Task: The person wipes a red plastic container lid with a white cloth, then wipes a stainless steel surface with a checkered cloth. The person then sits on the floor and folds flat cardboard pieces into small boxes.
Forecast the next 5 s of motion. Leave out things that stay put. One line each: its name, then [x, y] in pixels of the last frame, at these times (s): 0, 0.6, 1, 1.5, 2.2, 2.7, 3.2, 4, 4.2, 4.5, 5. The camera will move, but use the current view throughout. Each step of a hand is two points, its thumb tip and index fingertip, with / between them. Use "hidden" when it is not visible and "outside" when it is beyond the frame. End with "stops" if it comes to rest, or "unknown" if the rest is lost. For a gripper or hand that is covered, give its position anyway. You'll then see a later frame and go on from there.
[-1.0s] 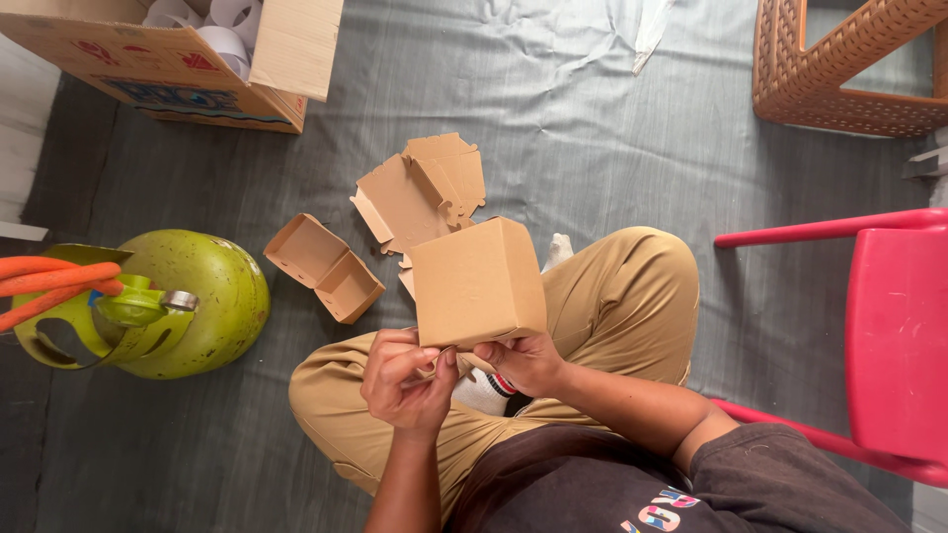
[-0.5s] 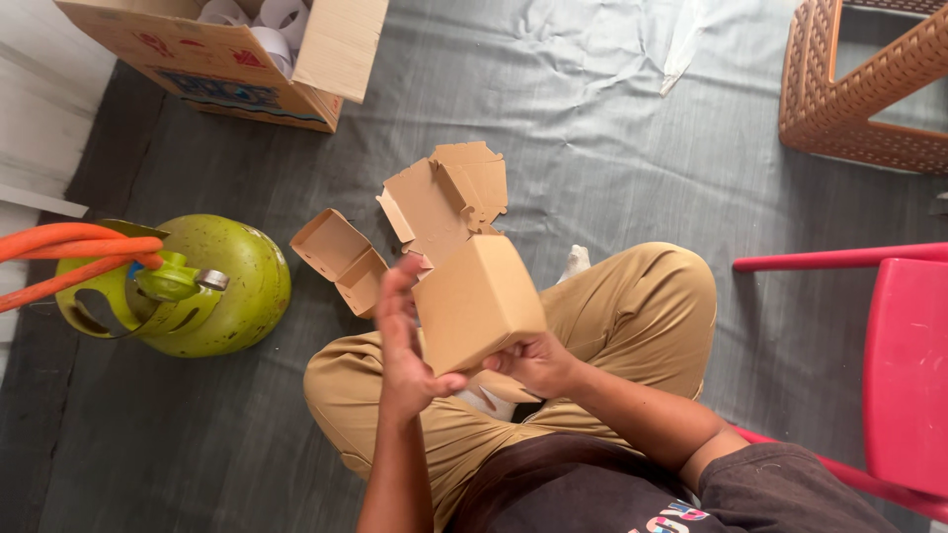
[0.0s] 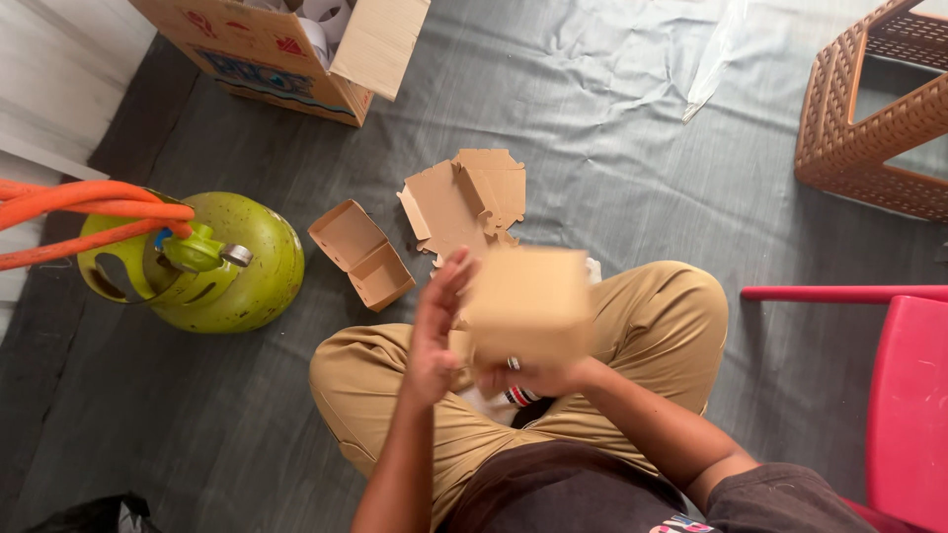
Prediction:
brown cardboard clamshell box: [526, 311] [546, 240] [542, 253] [551, 264] [493, 277] [473, 274] [501, 335] [505, 357] [507, 354] [500, 353] [498, 320]
left hand: [453, 367]/[454, 273] [509, 366]/[489, 339] [483, 339]/[465, 342] [493, 336]/[478, 332] [449, 389]/[453, 327] [489, 312]/[457, 273] [479, 358]/[484, 336] [476, 369]/[476, 360] [479, 363]/[478, 354] [485, 361]/[469, 322] [523, 360]/[456, 312]
right hand: [484, 363]/[472, 349] [527, 312]/[517, 300] [517, 333]/[502, 317] [519, 327]/[508, 309] [502, 342]/[482, 321] [499, 329]/[488, 300] [494, 339]/[487, 347] [488, 347]/[490, 361] [488, 344]/[484, 355] [484, 353]/[480, 364] [502, 332]/[475, 317]

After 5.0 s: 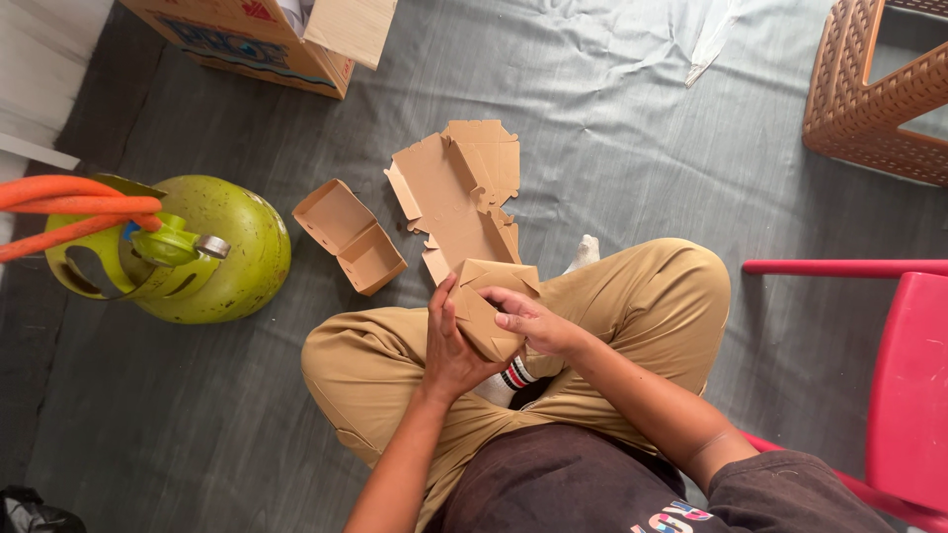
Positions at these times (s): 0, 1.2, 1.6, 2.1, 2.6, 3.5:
brown cardboard clamshell box: [493, 303] [495, 291] [490, 297] [479, 327] [496, 325] [477, 268]
left hand: [520, 343]/[448, 299] [428, 327]/[401, 266] [434, 330]/[424, 269] [456, 344]/[451, 315] [451, 349]/[443, 319] [481, 334]/[464, 324]
right hand: [498, 316]/[469, 300] [476, 383]/[455, 344] [466, 337]/[460, 329] [471, 346]/[478, 349] [471, 344]/[473, 345] [505, 298]/[498, 267]

